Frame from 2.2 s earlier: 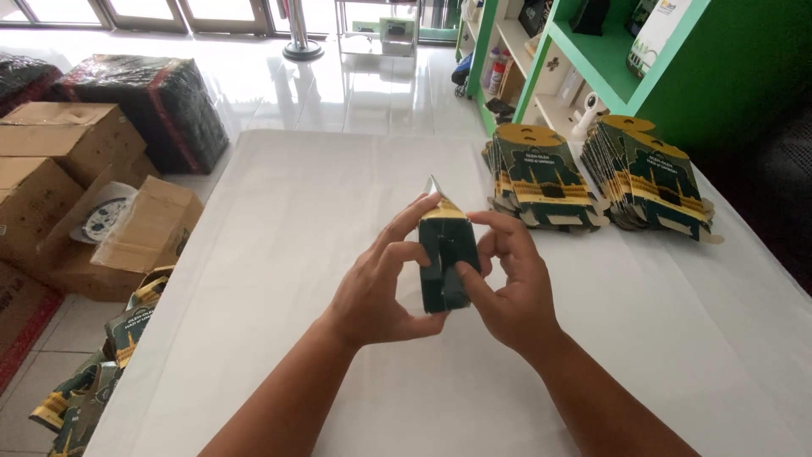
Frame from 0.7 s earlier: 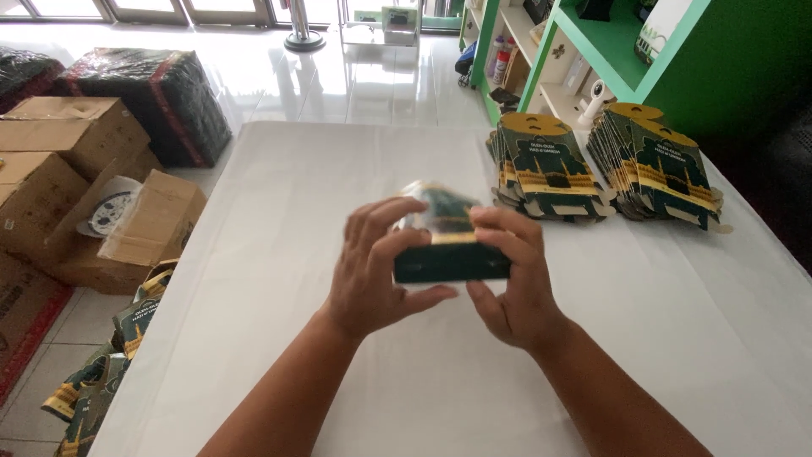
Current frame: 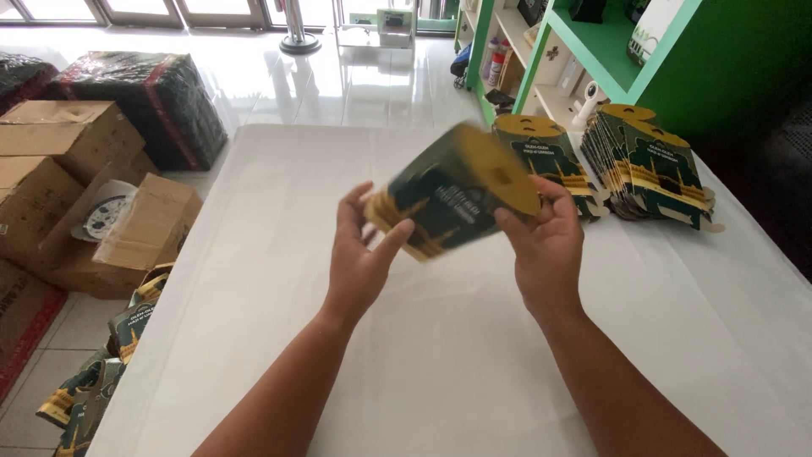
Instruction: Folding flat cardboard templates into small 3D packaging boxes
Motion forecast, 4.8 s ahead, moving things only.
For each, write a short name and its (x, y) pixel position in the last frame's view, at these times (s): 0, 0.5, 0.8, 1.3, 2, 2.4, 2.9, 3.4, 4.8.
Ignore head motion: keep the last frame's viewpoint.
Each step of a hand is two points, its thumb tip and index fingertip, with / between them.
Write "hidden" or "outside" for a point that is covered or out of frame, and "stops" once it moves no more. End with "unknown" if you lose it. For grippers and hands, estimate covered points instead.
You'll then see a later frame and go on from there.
green and gold cardboard box: (454, 193) (415, 228) (431, 238) (441, 239) (433, 249) (430, 248) (435, 260) (440, 258) hidden
left hand: (415, 228)/(371, 188) (447, 278)/(384, 185) (452, 275)/(398, 198) (465, 278)/(403, 197) (418, 256)/(421, 235) (413, 253)/(402, 225) (393, 223)/(397, 253) (455, 266)/(439, 259) (111, 233)/(58, 208)
right hand: (498, 216)/(530, 183) (474, 235)/(468, 227) (530, 225)/(528, 220) (490, 251)/(483, 228) (460, 259)/(463, 225) (469, 254)/(474, 211) (481, 252)/(478, 260) (452, 253)/(464, 239) (413, 315)/(408, 276)

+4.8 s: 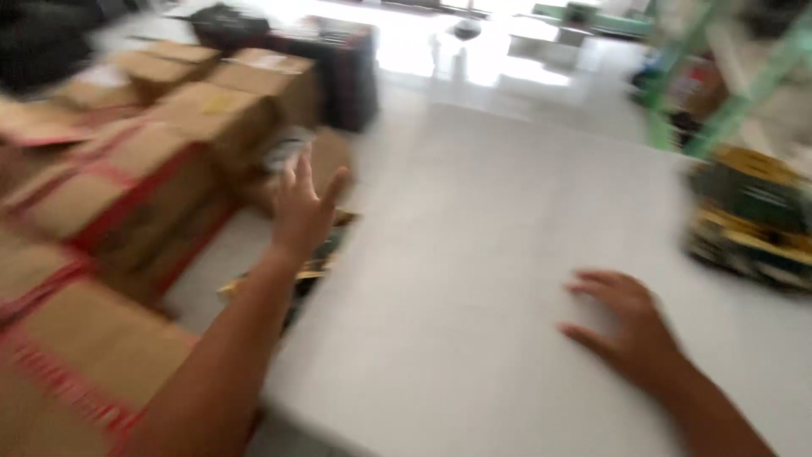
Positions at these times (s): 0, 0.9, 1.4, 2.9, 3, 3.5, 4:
green and gold cardboard box: (751, 209) (742, 205) outside (626, 241) (635, 244) (637, 261) (630, 262)
left hand: (342, 176)/(307, 146) (611, 300)/(603, 269) (564, 219)/(595, 244) (638, 293)/(603, 204) (640, 308)/(597, 204) (609, 271)/(612, 257) (588, 245)/(606, 241)
right hand: (566, 329)/(570, 289) (733, 206)/(764, 218) outside (653, 281)/(740, 241) (646, 283)/(687, 256) (653, 285)/(641, 265) (701, 274)/(677, 258)

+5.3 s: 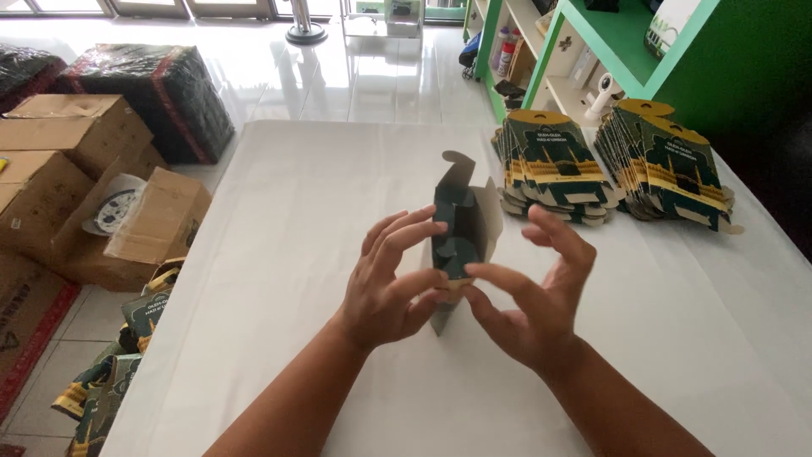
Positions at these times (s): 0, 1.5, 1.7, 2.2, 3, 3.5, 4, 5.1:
green and gold cardboard box: (459, 248) (470, 239) (468, 237) (464, 231) (454, 217) (470, 243) (474, 245) (464, 241)
left hand: (455, 295)/(453, 275) (461, 291)/(457, 264) (465, 293)/(451, 261) (451, 276)/(447, 267) (451, 268)/(428, 238) (443, 265)/(445, 251) (452, 277)/(435, 268) (446, 261)/(424, 250)
right hand: (462, 277)/(470, 272) (464, 287)/(461, 268) (464, 291)/(470, 269) (468, 275)/(479, 270) (445, 333)/(422, 268) (495, 243)/(491, 242) (472, 253)/(475, 258) (502, 256)/(480, 231)

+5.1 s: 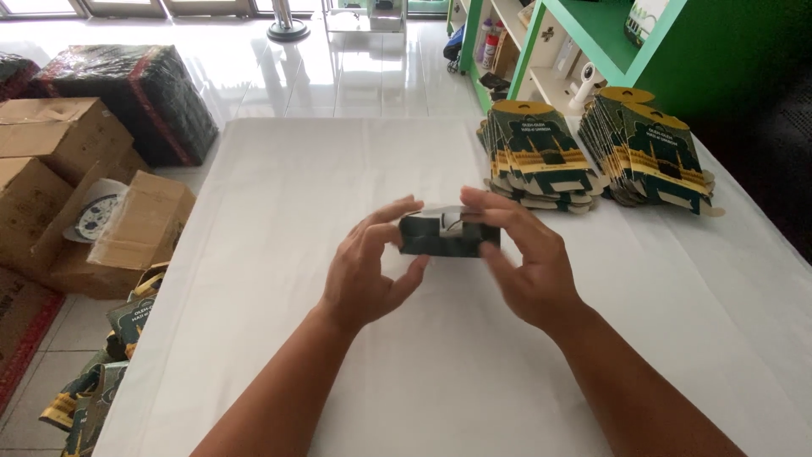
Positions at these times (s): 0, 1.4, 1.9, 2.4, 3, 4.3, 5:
green and gold cardboard box: (448, 234) (428, 238) (440, 226) (435, 236) (445, 240) (443, 235) (442, 242)
left hand: (431, 254)/(409, 244) (451, 255)/(440, 250) (417, 252)/(409, 214) (399, 231)/(384, 207) (455, 296)/(447, 248) (467, 302)/(433, 249) (451, 298)/(423, 233)
right hand: (486, 246)/(464, 222) (455, 252)/(455, 236) (470, 245)/(475, 214) (444, 282)/(463, 218) (467, 269)/(476, 195) (429, 298)/(492, 188) (449, 283)/(469, 229)

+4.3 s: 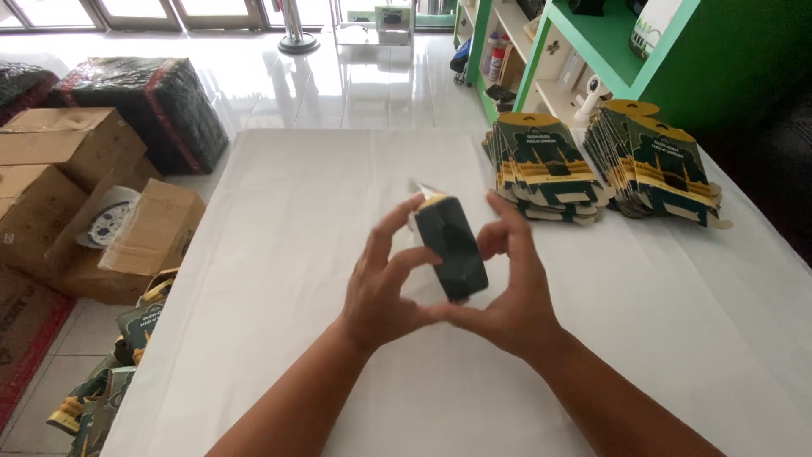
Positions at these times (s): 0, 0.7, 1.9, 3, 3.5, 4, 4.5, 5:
green and gold cardboard box: (447, 245) (445, 251) (451, 201) (445, 248) (432, 251) stops
left hand: (470, 311)/(436, 258) (454, 308)/(427, 243) (415, 239)/(374, 204) (455, 281)/(412, 211) (430, 270)/(421, 241) (419, 262)/(408, 247) (424, 263)/(415, 254) (423, 259)/(414, 245)
right hand: (432, 307)/(494, 199) (452, 292)/(472, 240) (507, 222)/(542, 183) (489, 282)/(464, 257) (466, 262)/(473, 235) (472, 260)/(470, 238) (466, 262)/(465, 241) (465, 258)/(466, 233)

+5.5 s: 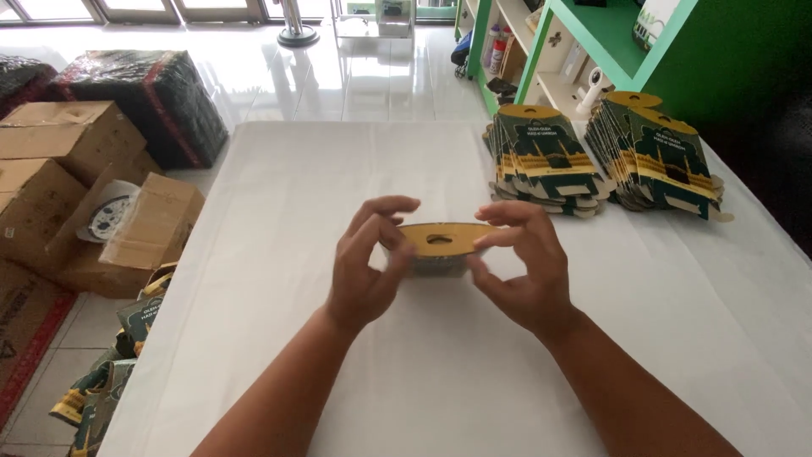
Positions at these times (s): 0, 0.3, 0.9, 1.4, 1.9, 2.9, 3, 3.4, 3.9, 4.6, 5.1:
green and gold cardboard box: (439, 248) (444, 251) (441, 255) (428, 235) (126, 220) hidden hidden hidden hidden hidden hidden
green and gold cardboard box template: (544, 150) (544, 150) (544, 150) (544, 150) (544, 150) (544, 150) (544, 150) (529, 150) (544, 116) (611, 92) (429, 229)
left hand: (414, 241)/(404, 249) (410, 235)/(427, 219) (457, 266)/(437, 256) (426, 273)/(396, 216) (99, 246)/(69, 231) (421, 241)/(416, 220) (426, 261)/(428, 242) (428, 264)/(429, 247) (421, 244)/(423, 231) (400, 228)/(416, 231) (387, 211)/(400, 205)
right hand: (470, 259)/(480, 245) (500, 246)/(464, 232) (493, 242)/(465, 229) (428, 271)/(452, 242) (442, 288)/(435, 266) (437, 269)/(435, 251) (460, 234)/(460, 211) (515, 161)/(543, 143) (573, 114)/(587, 110) (629, 130)/(654, 106) (495, 211)/(493, 182)

